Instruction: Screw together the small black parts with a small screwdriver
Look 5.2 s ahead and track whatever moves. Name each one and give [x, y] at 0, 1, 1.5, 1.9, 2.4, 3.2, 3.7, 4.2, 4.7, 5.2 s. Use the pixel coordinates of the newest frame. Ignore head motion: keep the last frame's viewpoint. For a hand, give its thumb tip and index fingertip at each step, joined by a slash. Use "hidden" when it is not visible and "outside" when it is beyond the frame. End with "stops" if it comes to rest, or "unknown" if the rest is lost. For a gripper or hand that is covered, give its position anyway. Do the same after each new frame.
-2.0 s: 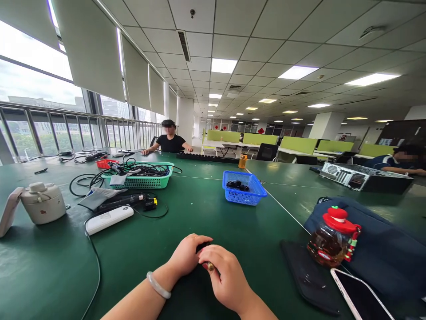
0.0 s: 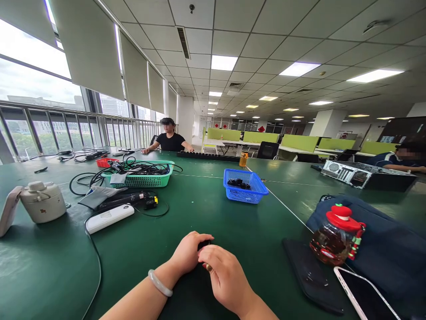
small clear-handled screwdriver: [208, 266] [203, 264] [206, 269] [201, 266] [206, 267] [201, 266] [203, 264] [201, 264] [197, 270] [198, 266]
right hand: [211, 263]/[197, 265] [203, 272]/[193, 281] [209, 271]/[197, 277] [201, 274]/[192, 282] [209, 272]/[198, 275] [199, 281]/[190, 287] [201, 276]/[191, 284] [199, 278]/[190, 287] [192, 284]/[189, 291] [197, 281]/[189, 287]

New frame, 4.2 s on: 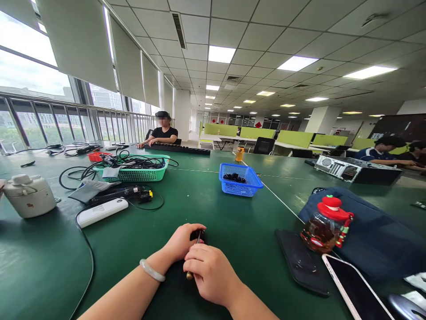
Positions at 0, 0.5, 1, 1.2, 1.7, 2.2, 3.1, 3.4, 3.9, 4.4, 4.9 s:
small clear-handled screwdriver: [194, 255] [190, 260] [192, 257] [192, 257] [195, 254] [223, 231] [199, 255] [205, 252] [198, 261] [195, 254] [210, 245]
left hand: [200, 241]/[206, 229] [199, 244]/[206, 230] [200, 243]/[205, 232] [201, 242]/[206, 231] [198, 243]/[205, 224] [202, 246]/[206, 221] [199, 243]/[206, 228] [202, 244]/[207, 231] [201, 244]/[208, 234] [200, 244]/[208, 229] [201, 245]/[207, 220]
right hand: [192, 268]/[183, 276] [186, 274]/[183, 281] [190, 271]/[182, 277] [187, 269]/[181, 274] [199, 254]/[181, 254] [225, 229]/[220, 228] [203, 257]/[188, 260] [207, 252]/[195, 252] [201, 259]/[186, 262] [196, 260]/[183, 266] [213, 244]/[200, 243]

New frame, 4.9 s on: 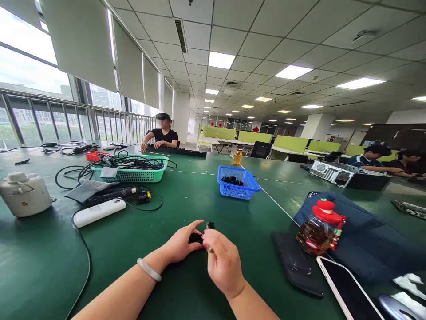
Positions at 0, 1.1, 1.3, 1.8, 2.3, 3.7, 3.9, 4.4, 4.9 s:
small clear-handled screwdriver: [209, 244] [216, 232] [222, 229] [219, 232] [216, 231] [222, 233] [219, 231] [231, 224] [230, 220]
tiny black plastic piece: [210, 225] [217, 215] stops
left hand: [199, 245]/[205, 221] [201, 252]/[209, 234] [201, 252]/[208, 232] [202, 252]/[208, 233] [201, 252]/[209, 232] [201, 251]/[211, 235] [203, 252]/[211, 233] [199, 233]/[205, 221] [192, 226]/[193, 227]
right hand: [212, 244]/[199, 242] [208, 233]/[207, 232] [221, 225]/[220, 221] [218, 231]/[215, 223] [215, 228]/[215, 225] [223, 230]/[219, 224] [218, 230]/[215, 223] [227, 225]/[227, 223] [229, 221]/[228, 220]

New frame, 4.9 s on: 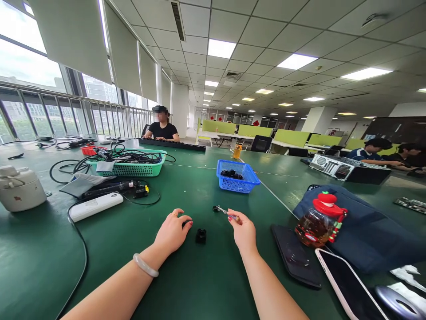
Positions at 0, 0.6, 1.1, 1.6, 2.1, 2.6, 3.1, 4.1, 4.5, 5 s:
small clear-handled screwdriver: [229, 214] [223, 221] [229, 217] [231, 219] [228, 219] [228, 221] stops
black plastic mount part: [201, 236] [201, 235] [201, 234] [143, 208] [121, 207] [122, 208] [122, 208] hidden hidden hidden
tiny black plastic piece: [216, 209] [196, 222] hidden hidden hidden hidden hidden hidden hidden hidden
left hand: [190, 220]/[192, 221] [198, 230]/[202, 214] [206, 238]/[208, 228] [145, 210]/[145, 204] [124, 206]/[116, 208] [115, 211]/[113, 206] [113, 199]/[116, 196] [124, 205]/[128, 198] [125, 207]/[128, 200] [124, 211]/[128, 203]
right hand: [228, 215]/[228, 214] [227, 213]/[228, 212] [234, 211]/[237, 209] [237, 212]/[239, 211] [234, 212]/[236, 211] [234, 212]/[235, 211] stops

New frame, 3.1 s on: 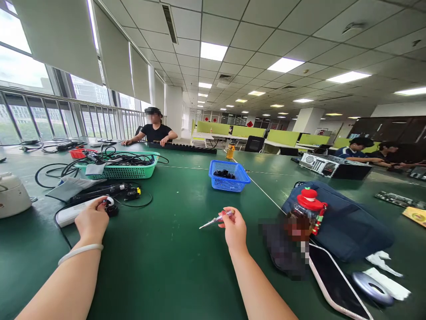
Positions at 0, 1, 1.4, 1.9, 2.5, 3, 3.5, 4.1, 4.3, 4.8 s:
left hand: [102, 202]/[105, 199] [113, 208]/[118, 201] [114, 210]/[118, 203] [114, 214]/[118, 206] [116, 209]/[118, 206] [114, 207]/[118, 204] [118, 210]/[121, 207] [106, 219]/[109, 209] [105, 220]/[105, 210] [108, 207]/[109, 188]

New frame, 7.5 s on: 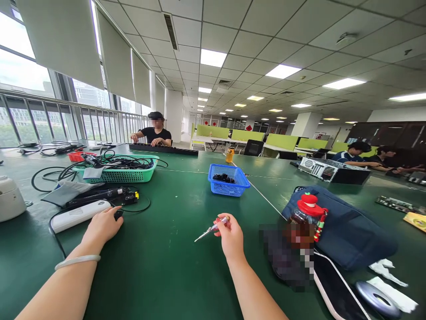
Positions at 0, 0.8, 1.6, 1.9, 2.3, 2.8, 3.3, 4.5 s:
black plastic mount part: [118, 214] [118, 213] [118, 214] [118, 214] [119, 213] [120, 214] [139, 210] [198, 243]
right hand: [217, 217]/[218, 217] [216, 218]/[218, 218] [216, 218]/[218, 218] [216, 218]/[218, 218] [216, 218]/[218, 219] [216, 218]/[217, 218] [217, 217]/[218, 215] [207, 228]/[204, 224]

